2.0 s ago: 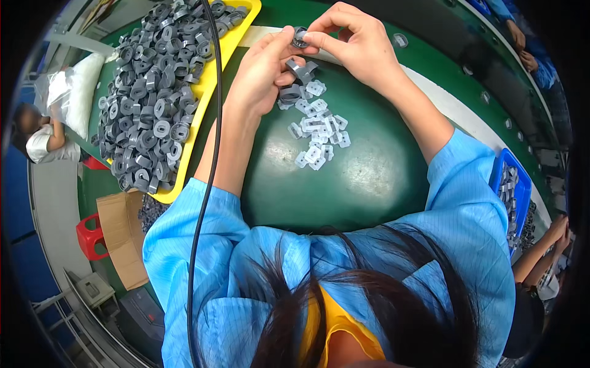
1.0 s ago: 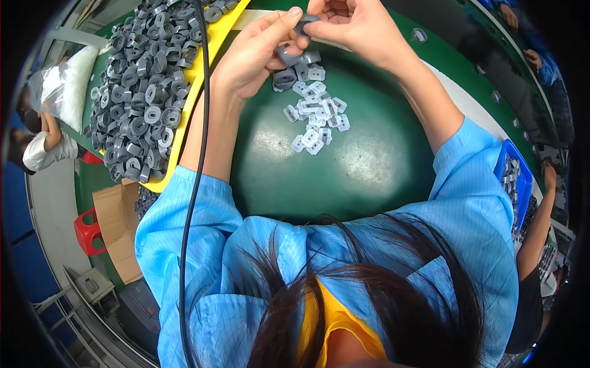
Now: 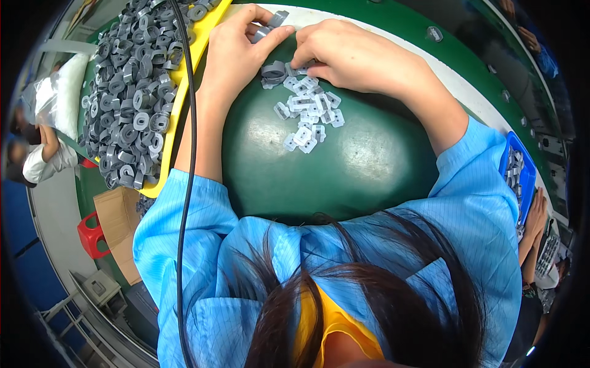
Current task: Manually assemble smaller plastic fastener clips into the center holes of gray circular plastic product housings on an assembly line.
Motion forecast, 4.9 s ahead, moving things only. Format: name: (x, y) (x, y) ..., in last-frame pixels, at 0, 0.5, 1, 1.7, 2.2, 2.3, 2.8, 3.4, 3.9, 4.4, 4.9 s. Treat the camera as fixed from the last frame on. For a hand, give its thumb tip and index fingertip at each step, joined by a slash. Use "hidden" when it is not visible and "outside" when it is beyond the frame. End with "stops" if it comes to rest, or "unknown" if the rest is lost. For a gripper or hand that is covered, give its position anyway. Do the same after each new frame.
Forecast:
gray circular plastic housing: (277, 19) (292, 12) (302, 18) (305, 23) (299, 3) (298, 13) outside (400, 3) stops
gray circular plastic housing: (261, 35) (270, 28) (278, 28) (281, 30) (281, 18) (277, 21) (262, 19) (282, 20) (287, 24) (312, 38) outside
small translucent fastener clip: (297, 69) (293, 12) (304, 17) (309, 24) hidden hidden hidden hidden hidden hidden hidden
small translucent fastener clip: hidden (312, 58) (312, 58) (312, 58) (312, 58) (312, 58) (312, 58) (306, 30) (289, 23) (312, 39) hidden
left hand: (284, 32)/(270, 23) (297, 26)/(281, 7) (310, 31)/(297, 10) (311, 39)/(306, 14) (277, 4)/outside (269, 5)/outside (260, 11)/(262, 4) (295, 33)/(275, 15) (301, 32)/(284, 9) (312, 50)/(320, 25) (281, 80)/(287, 34)
right hand: (312, 74)/(302, 65) (296, 16)/(302, 18) (307, 14)/(305, 19) (314, 18)/(314, 20) (306, 12)/outside (301, 22)/(298, 8) outside (310, 26)/(314, 23) (296, 20)/(302, 15) (310, 42)/(316, 37) outside

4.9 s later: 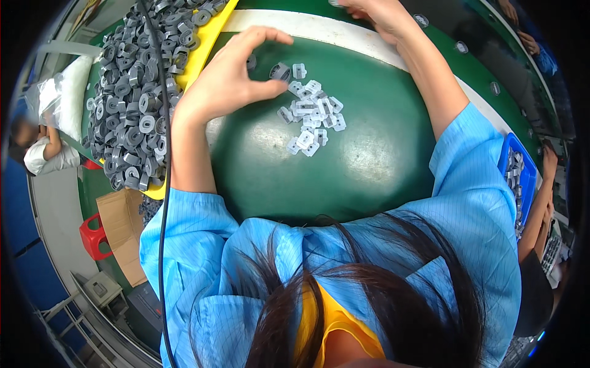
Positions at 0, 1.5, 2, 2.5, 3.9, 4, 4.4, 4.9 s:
gray circular plastic housing: (336, 3) (441, 35) stops
gray circular plastic housing: (279, 72) (283, 30) (295, 33) (299, 24) (394, 8) stops
gray circular plastic housing: (250, 62) hidden hidden (276, 27) (288, 29) (289, 28) (285, 33) (300, 42)
small translucent fastener clip: (299, 71) (289, 25) (304, 30) hidden hidden hidden hidden hidden
small translucent fastener clip: hidden (276, 87) (276, 87) (276, 87) (288, 27) (290, 26) (288, 33) (303, 43)
left hand: (282, 83)/(288, 39) (298, 36)/(281, 17) (307, 44)/(301, 19) (289, 32)/(292, 13) (297, 41)/(282, 15) (295, 40)/(280, 19) (302, 44)/(289, 21) (310, 54)/(309, 29)
right hand: (336, 0)/outside (293, 26)/(299, 30) (304, 32)/(306, 31) (294, 35)/(300, 22) (295, 25)/(302, 21) (296, 24)/(305, 19) (297, 31)/(299, 23) (312, 42)/(309, 39)

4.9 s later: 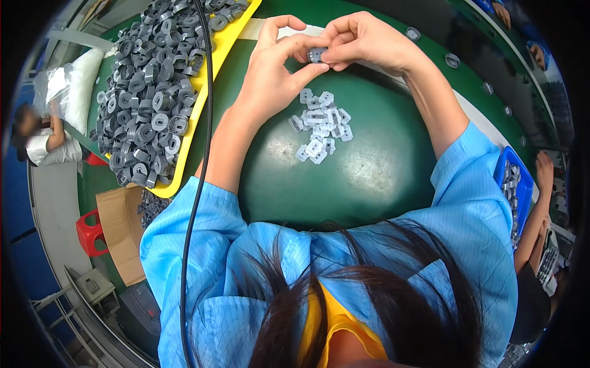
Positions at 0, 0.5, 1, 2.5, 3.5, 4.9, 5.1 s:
gray circular plastic housing: (317, 55) (341, 21) (457, 55) stops
gray circular plastic housing: hidden (283, 76) (283, 51) (316, 54) hidden (426, 33) (426, 33)
left hand: (322, 66)/(322, 43) (305, 85)/(309, 40) (288, 50)/(284, 38) (322, 64)/(322, 40) (267, 20)/(236, 8) (300, 54)/(292, 43) (303, 60)/(294, 47)
right hand: (325, 55)/(321, 52) (339, 20)/(337, 14) (317, 56)/(322, 52) (322, 53)/(325, 46) (345, 46)/(337, 29) (331, 48)/(334, 38) (337, 50)/(336, 43)

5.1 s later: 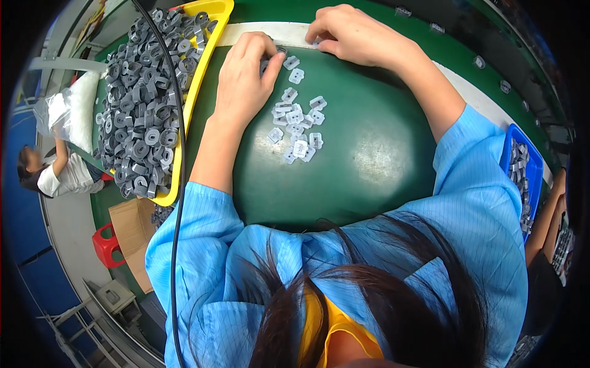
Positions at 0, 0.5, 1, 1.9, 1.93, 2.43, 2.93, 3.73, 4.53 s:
gray circular plastic housing: hidden (267, 38) (271, 31) (272, 35) (274, 34) (280, 38) (274, 32) (350, 0) (350, 0)
gray circular plastic housing: hidden hidden (243, 59) (253, 66) (254, 67) (245, 72) (224, 78) (256, 40) (264, 40)
small translucent fastener clip: (315, 41) (287, 29) (279, 27) hidden hidden hidden hidden hidden hidden
small translucent fastener clip: (291, 63) (291, 63) (291, 63) (291, 63) (291, 63) (291, 63) (291, 63) (301, 65) (275, 36)
left hand: (284, 59)/(272, 48) (279, 43)/(273, 25) (287, 43)/(272, 19) (261, 25)/(281, 29) (263, 26)/(283, 30) (273, 23)/(292, 37) (257, 19)/(288, 28) (279, 44)/(262, 21) (294, 49)/(279, 27)
right hand: (318, 44)/(316, 37) (292, 26)/(293, 28) (285, 26)/(286, 26) (282, 34)/(288, 31) (282, 31)/(286, 27) (287, 42)/(286, 36) (280, 36)/(274, 23) (324, 54)/(312, 49) (284, 32)/(289, 25)

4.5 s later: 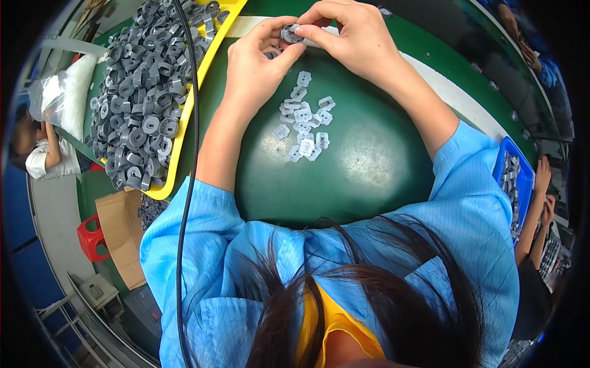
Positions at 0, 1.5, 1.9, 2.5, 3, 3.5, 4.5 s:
gray circular plastic housing: (292, 33) hidden (352, 14) (444, 52) stops
gray circular plastic housing: hidden (263, 29) (268, 31) (272, 32) (291, 21) (295, 29) (300, 25)
small translucent fastener clip: (303, 78) (303, 78) (303, 78) (297, 47) (291, 19) (294, 27) hidden
left hand: (306, 47)/(293, 24) (268, 35)/(259, 17) (259, 21)/(273, 16) (286, 37)/(276, 15) (269, 16)/(295, 23) (281, 22)/(300, 29) (280, 15)/(301, 28)
right hand: (300, 29)/(305, 23) (359, 8)/(360, 5) (352, 12)/(354, 11) (305, 82)/(311, 76) (295, 24)/(298, 24) (294, 29)/(297, 32) (299, 30)/(298, 20)

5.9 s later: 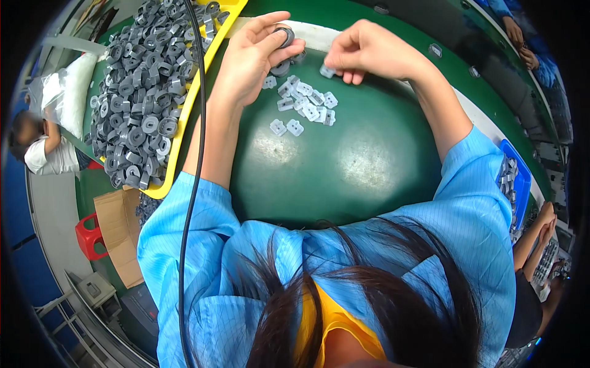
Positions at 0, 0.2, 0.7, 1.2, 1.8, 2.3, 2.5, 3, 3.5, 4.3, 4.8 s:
gray circular plastic housing: (283, 38) (287, 35) (292, 32) (299, 39) (315, 54) (316, 26) (328, 24) (357, 22) (380, 21) stops
gray circular plastic housing: hidden hidden hidden hidden hidden hidden (291, 54) (287, 41) (264, 28) (269, 44) (280, 25)
gray circular plastic housing: hidden hidden hidden hidden hidden hidden (275, 49) (275, 49) (256, 43) (263, 55) (268, 40)
small translucent fastener clip: (327, 71) (289, 30) (293, 32) (299, 39) (313, 55) hidden hidden hidden hidden hidden hidden
small translucent fastener clip: hidden hidden hidden hidden hidden hidden hidden hidden (305, 72) (291, 42) (282, 23)
left hand: (283, 29)/(286, 17) (285, 30)/(281, 19) (304, 40)/(289, 25) (308, 44)/(298, 23) (315, 65)/(323, 39) (318, 42)/(316, 8) (309, 43)/(301, 14) (297, 49)/(289, 29) (277, 37)/(263, 18) (282, 49)/(269, 31) (294, 35)/(275, 16)
right hand: (323, 62)/(332, 68) (297, 27)/(298, 32) (297, 30)/(302, 31) (301, 33)/(296, 32) (317, 54)/(314, 51) (313, 26)/(304, 20) (324, 8)/(320, 5) (343, 76)/(339, 60) (314, 65)/(310, 51) (330, 68)/(317, 56) (287, 24)/(293, 23)

